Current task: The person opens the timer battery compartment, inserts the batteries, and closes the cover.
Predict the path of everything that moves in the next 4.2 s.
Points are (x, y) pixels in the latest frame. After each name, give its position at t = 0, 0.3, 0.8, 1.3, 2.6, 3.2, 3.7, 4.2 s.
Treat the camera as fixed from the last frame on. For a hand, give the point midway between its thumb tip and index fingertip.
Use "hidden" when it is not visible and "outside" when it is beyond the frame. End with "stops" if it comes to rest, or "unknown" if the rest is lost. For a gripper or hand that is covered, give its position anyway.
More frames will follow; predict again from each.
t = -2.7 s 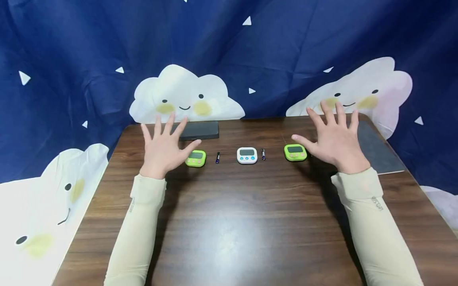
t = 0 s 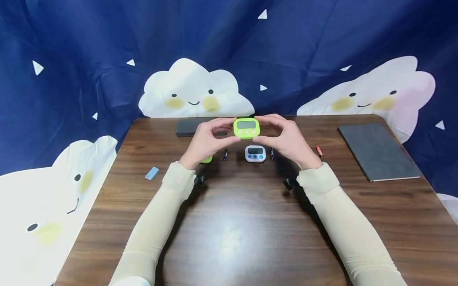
left hand: (243, 130) (244, 130) (244, 130) (240, 124) (239, 117) (240, 121) (244, 128) (244, 130)

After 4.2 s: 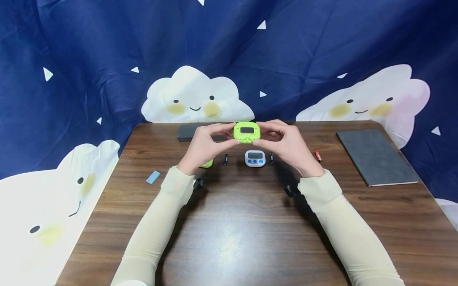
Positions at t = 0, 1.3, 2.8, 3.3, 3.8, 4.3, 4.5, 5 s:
green battery cover: hidden hidden hidden hidden (253, 143) (255, 142) (255, 140) (303, 159)
left hand: (244, 134) (244, 134) (249, 138) stops
right hand: (260, 134) (264, 135) (259, 139) (258, 135) (258, 137) (260, 136) (261, 135) (306, 154)

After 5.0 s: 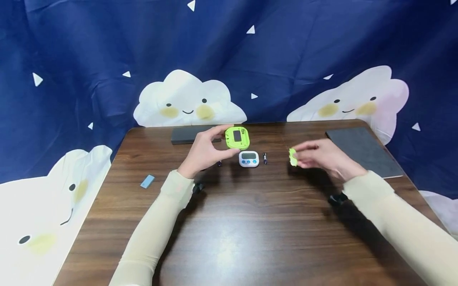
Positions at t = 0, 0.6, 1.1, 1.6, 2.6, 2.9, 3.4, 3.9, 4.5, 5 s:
green battery cover: (293, 156) (313, 178) stops
red battery: (309, 154) (309, 154) (311, 154) (310, 154) (249, 135) (247, 138) (244, 138) (242, 136) stops
right hand: (297, 153) (316, 175) (318, 157) (313, 156) (254, 140) (251, 142) (250, 141) (248, 137) (247, 135) (273, 140)

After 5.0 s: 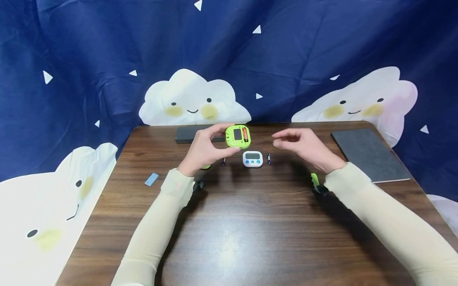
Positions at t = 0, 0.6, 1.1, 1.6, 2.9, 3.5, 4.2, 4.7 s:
green battery cover: (315, 179) (315, 179) (316, 179) (313, 180) (250, 133) (245, 134) stops
right hand: (278, 140) (316, 177) (318, 181) (317, 182) (256, 133) (251, 134) (254, 130) (254, 132)

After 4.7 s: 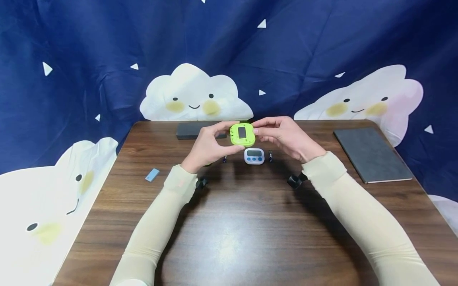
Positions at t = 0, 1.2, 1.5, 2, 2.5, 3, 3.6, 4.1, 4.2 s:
green digital timer: (242, 134) (243, 133) (244, 131) (249, 128) (251, 128) (249, 131) (249, 133) (257, 137) (267, 138)
left hand: (247, 136) (246, 136) (246, 135) (248, 134) (248, 134) (246, 133) (248, 136) (257, 138) (266, 140)
right hand: (257, 129) (254, 137) (258, 134) (264, 127) (266, 125) (264, 130) (263, 136) (270, 140) (279, 142)

